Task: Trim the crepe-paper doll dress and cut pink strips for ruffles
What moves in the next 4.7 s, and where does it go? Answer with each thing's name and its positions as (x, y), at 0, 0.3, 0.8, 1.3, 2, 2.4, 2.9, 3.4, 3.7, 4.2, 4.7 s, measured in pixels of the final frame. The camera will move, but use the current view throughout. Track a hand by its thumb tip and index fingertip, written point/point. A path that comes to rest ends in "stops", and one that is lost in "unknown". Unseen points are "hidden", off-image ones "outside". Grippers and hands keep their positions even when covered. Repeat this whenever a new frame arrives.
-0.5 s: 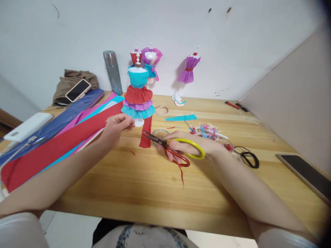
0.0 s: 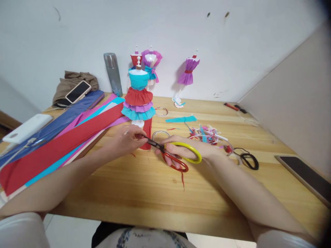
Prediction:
scissors with red and yellow handles: (164, 149) (164, 150) (163, 154) (148, 179) (146, 180) (143, 174) (145, 172) stops
long thin red paper trimming: (182, 175) (182, 175) (182, 175) (182, 175) (182, 175) (182, 175) (189, 164) (194, 156) (217, 135) hidden hidden
right hand: (162, 147)/(161, 158) (162, 148)/(168, 163) (157, 154)/(163, 167) (151, 185)/(151, 178) (152, 185)/(150, 180) (153, 178)/(147, 173) unknown

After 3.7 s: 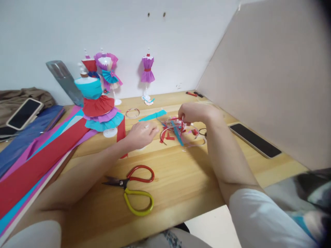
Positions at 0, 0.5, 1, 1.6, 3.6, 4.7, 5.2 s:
left hand: (155, 129)/(151, 136) (178, 113)/(171, 134) (160, 102)/(174, 125) (157, 111)/(163, 125) (163, 136)/(162, 140) unknown
right hand: (188, 119)/(182, 121) (180, 109)/(172, 108) (173, 112)/(176, 116) (170, 107)/(178, 115) (147, 136)/(161, 130) (147, 123)/(144, 127) (147, 130)/(153, 132)

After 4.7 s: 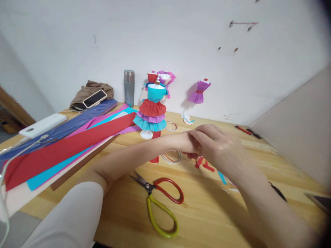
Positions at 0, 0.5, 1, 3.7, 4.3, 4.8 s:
long wide red crepe-paper sheet: (71, 147) (71, 147) (71, 147) (71, 147) (69, 144) (63, 145)
right hand: (198, 136)/(190, 140) (202, 143)/(203, 148) (214, 140)/(205, 143) (149, 229)/(161, 223) (146, 231)/(155, 224) (146, 229)/(156, 225)

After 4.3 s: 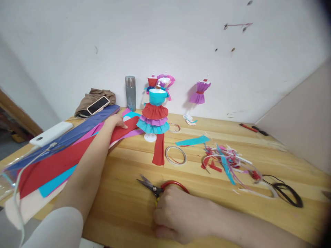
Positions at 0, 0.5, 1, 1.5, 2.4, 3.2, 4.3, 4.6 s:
long wide red crepe-paper sheet: (78, 150) (71, 152) (68, 154) (63, 160) stops
pink crepe-paper strip: (132, 133) (132, 133) (132, 133) (129, 134) (157, 114) (169, 124) (182, 118) (180, 113)
left hand: (126, 128)/(122, 123) (119, 119)/(117, 115) unknown
right hand: (157, 235)/(166, 227) (156, 233)/(167, 228) (156, 232)/(167, 227) (155, 232)/(165, 227) (176, 149)/(179, 150) (183, 114)/(185, 118) (202, 113)/(206, 116) (205, 110)/(208, 116)

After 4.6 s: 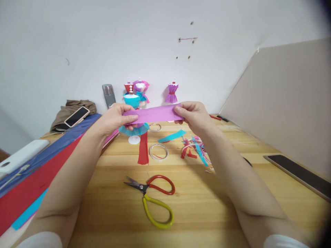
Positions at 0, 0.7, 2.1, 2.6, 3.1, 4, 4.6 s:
pink crepe-paper strip: (154, 114) (133, 117) (128, 110) (130, 111) (131, 112) (130, 113) (131, 124)
left hand: (142, 120)/(137, 119) (117, 114)/(120, 113) (114, 112)/(117, 109) (119, 114)/(120, 108) (118, 114)/(119, 113) (119, 117)/(117, 117) (137, 128)/(136, 129)
right hand: (169, 110)/(174, 114) (157, 110)/(157, 115) (148, 103)/(149, 108) (145, 111)/(146, 107) (143, 111)/(146, 108) (145, 112)/(149, 114) (142, 120)/(148, 121)

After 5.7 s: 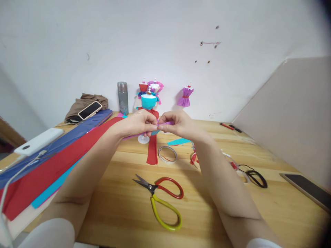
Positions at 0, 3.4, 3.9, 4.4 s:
doll mannequin in tiered teal, red and pink dress: (147, 110) (149, 117) stops
pink crepe-paper strip: (154, 129) (137, 167) stops
left hand: (159, 129)/(153, 133) (150, 88)/(149, 87) (158, 92)/(154, 94) (158, 91)/(154, 96)

